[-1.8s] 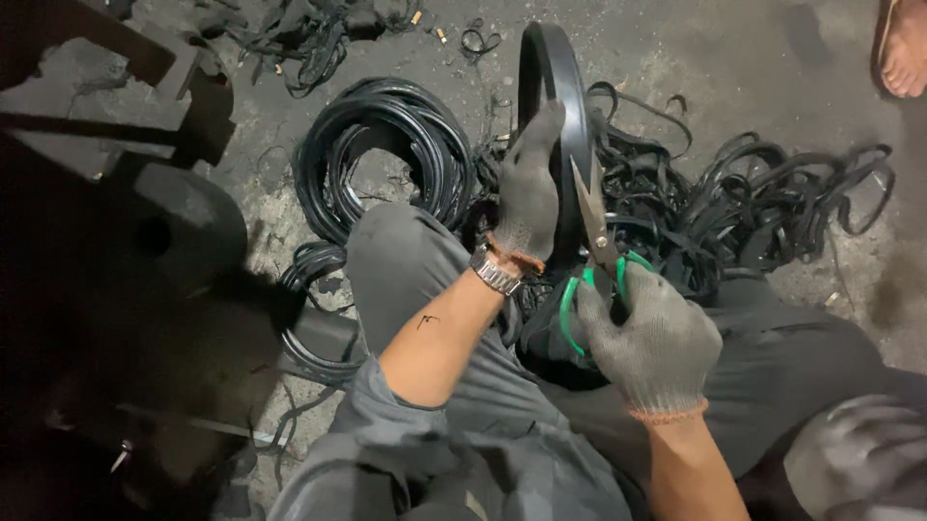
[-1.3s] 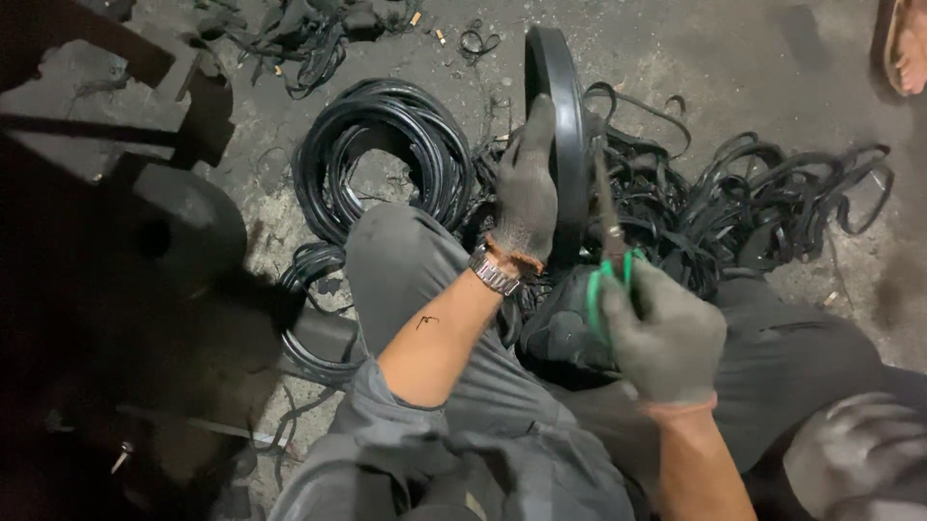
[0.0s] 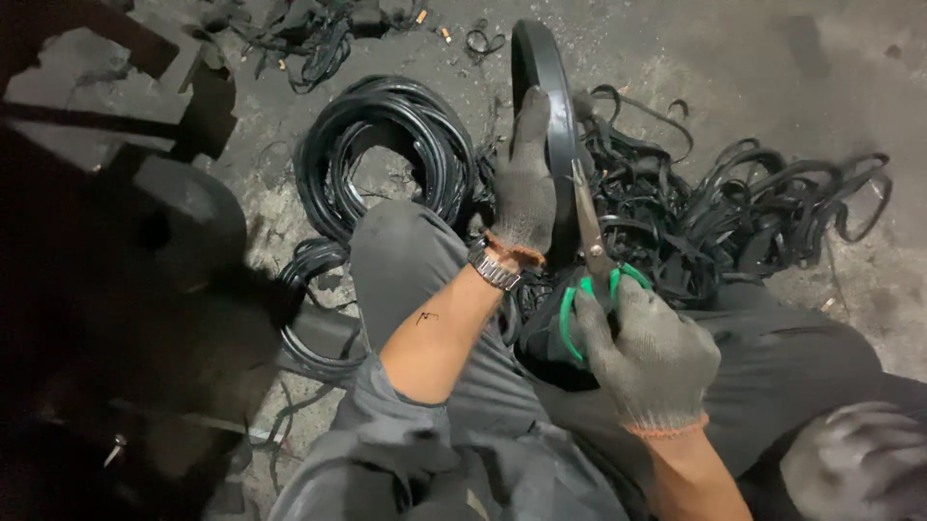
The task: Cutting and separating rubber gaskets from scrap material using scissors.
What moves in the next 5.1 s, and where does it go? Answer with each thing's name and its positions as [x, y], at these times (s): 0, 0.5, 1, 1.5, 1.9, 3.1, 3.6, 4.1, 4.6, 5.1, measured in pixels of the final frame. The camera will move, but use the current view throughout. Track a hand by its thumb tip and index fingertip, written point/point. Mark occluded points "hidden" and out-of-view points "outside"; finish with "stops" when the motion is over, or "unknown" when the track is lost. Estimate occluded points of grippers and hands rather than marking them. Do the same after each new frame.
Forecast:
green-handled scissors: [597, 255] [593, 234] [674, 171] [601, 254] [580, 267] [656, 167] [766, 175] [834, 180] [852, 193] [793, 191]
smooth black rubber gasket ring: [550, 137] [550, 128] [566, 149] [556, 147] [545, 140] [572, 144] [613, 146] [673, 94] [647, 62] [580, 99]
left hand: [537, 105]/[575, 108] [540, 117]/[567, 106] [551, 133]/[567, 113] [538, 99]/[567, 110] [526, 96]/[554, 100] [563, 121]/[590, 120] [524, 112]/[574, 102] [592, 11]/[561, 42] [657, 87]/[623, 72] [472, 91]/[440, 87]
right hand: [583, 295]/[619, 280] [573, 272]/[606, 280] [663, 191]/[674, 199] [595, 287]/[614, 268] [570, 298]/[601, 285] [648, 169]/[659, 187] [697, 191]/[678, 192] [833, 180]/[808, 188] [815, 211]/[787, 202] [772, 182]/[754, 187]

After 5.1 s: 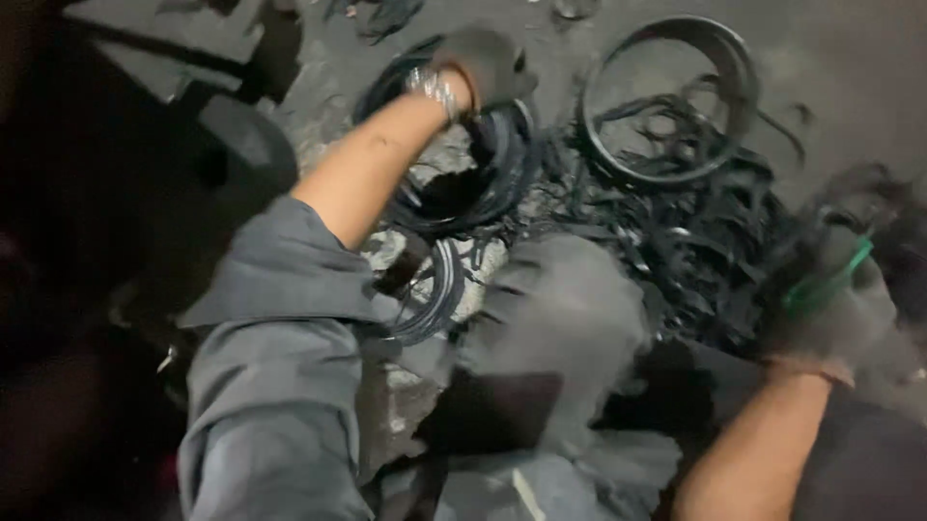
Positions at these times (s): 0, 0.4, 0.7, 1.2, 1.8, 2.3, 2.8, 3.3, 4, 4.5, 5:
green-handled scissors: [855, 253] [720, 226] [662, 232] [596, 342] [596, 342] [596, 342] [596, 342] [596, 342] [596, 342] [596, 342] hidden
grooved black rubber gasket ring: hidden [449, 144] [429, 113] [444, 91] [636, 86] [628, 162] [622, 141] [612, 180] [431, 42] [501, 74] [515, 67]
long black rubber scrap strip: hidden hidden hidden hidden hidden hidden hidden [750, 135] [810, 194] [566, 175] [575, 147]
left hand: [535, 83]/[504, 75] [518, 173]/[497, 166] [480, 146]/[458, 143] [441, 53]/[455, 55] [638, 84]/[681, 83] [696, 125]/[708, 121] [664, 125]/[698, 150] [722, 153]/[725, 170] outside/[273, 60] [444, 58]/[447, 69] [431, 48]/outside
right hand: [838, 237]/[817, 238] [724, 247]/[739, 253] [669, 254]/[695, 254] [622, 163]/[625, 154] [670, 120]/[699, 111] [720, 123]/[747, 131] [677, 169]/[722, 141] [775, 134]/[800, 140] [893, 192]/[919, 197] [651, 200]/[714, 138] [556, 177]/[568, 125]

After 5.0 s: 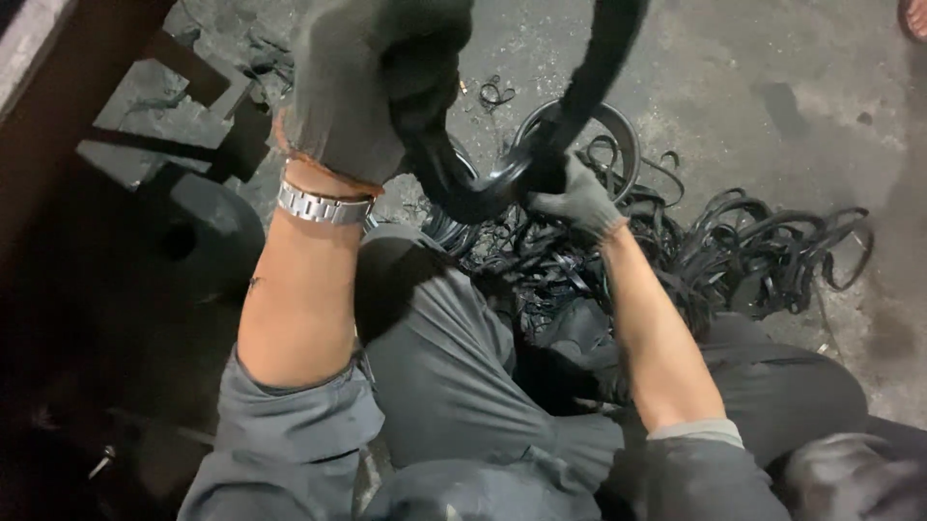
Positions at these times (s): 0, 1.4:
grooved black rubber gasket ring: [514, 80] [573, 133]
left hand: [443, 73]/[452, 31] [620, 113]/[621, 117]
right hand: [532, 199]/[536, 153] [642, 190]/[646, 177]

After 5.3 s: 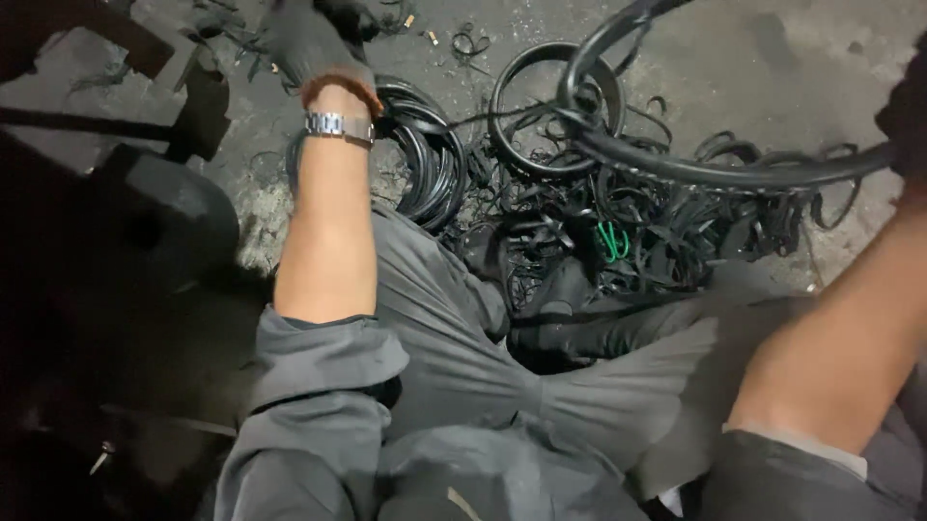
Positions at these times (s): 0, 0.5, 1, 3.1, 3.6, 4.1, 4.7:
grooved black rubber gasket ring: [739, 80] [724, 108] [724, 97] [734, 97] [746, 115] [757, 130] [577, 133]
left hand: [462, 72]/[449, 63] [606, 200]/[619, 159] [634, 204]/[624, 195] [529, 134]/[525, 144] [500, 197]/[497, 191] [592, 109]/[599, 69] [584, 133]/[554, 87]

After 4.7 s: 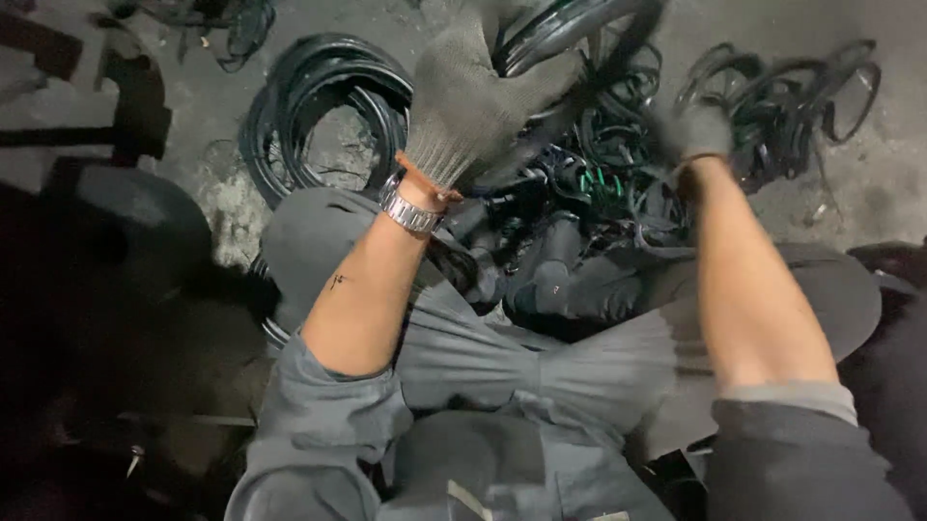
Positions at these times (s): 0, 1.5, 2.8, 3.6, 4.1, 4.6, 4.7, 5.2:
green-handled scissors: [600, 181] [600, 181] [599, 118] [599, 147] [614, 198] hidden hidden [594, 519]
grooved black rubber gasket ring: [565, 65] [551, 70] [542, 75] [528, 72] [460, 118] [533, 162] [539, 184] [541, 242]
left hand: [573, 64]/[533, 7] [564, 83]/[531, 50] [564, 82]/[530, 50] [558, 68]/[529, 43] [488, 70]/[454, 54] [528, 159]/[524, 122] [529, 175]/[542, 128] [551, 241]/[578, 220]
right hand: [667, 107]/[682, 119] [641, 143]/[650, 141] [648, 181]/[622, 168] [628, 184]/[623, 172] [686, 187]/[687, 168] [678, 173]/[668, 143] [650, 173]/[653, 137] [605, 283]/[598, 227]

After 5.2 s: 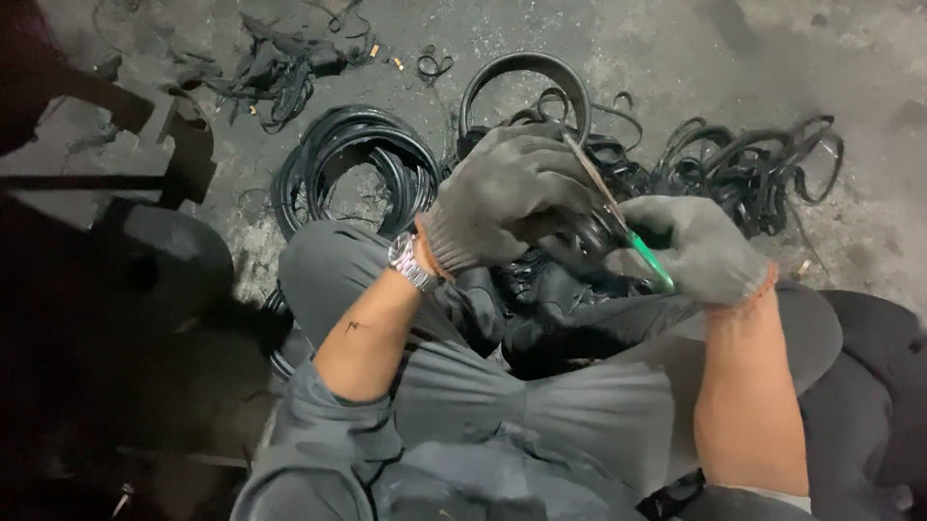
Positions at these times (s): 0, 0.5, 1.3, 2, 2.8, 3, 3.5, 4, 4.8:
green-handled scissors: [621, 221] [547, 234] [541, 287] [545, 274] [536, 266] [525, 260] [530, 265] [518, 263] [504, 252]
grooved black rubber gasket ring: [558, 232] [542, 232] [508, 226] [514, 224] [525, 226] [512, 224] [506, 224] [506, 221] [510, 217]
left hand: [567, 226]/[590, 203] [497, 162]/[556, 152] [467, 161]/[546, 140] [470, 172]/[551, 150] [476, 264]/[527, 251] [480, 180]/[558, 161] [482, 171]/[560, 153] [481, 174]/[568, 159] [495, 178]/[582, 164]
right hand: [611, 268]/[603, 226] [572, 288]/[580, 263] [598, 355]/[638, 319] [600, 349]/[636, 317] [608, 339]/[642, 307] [606, 334]/[638, 304] [631, 345]/[609, 329] [617, 330]/[644, 311] [620, 325]/[609, 311]

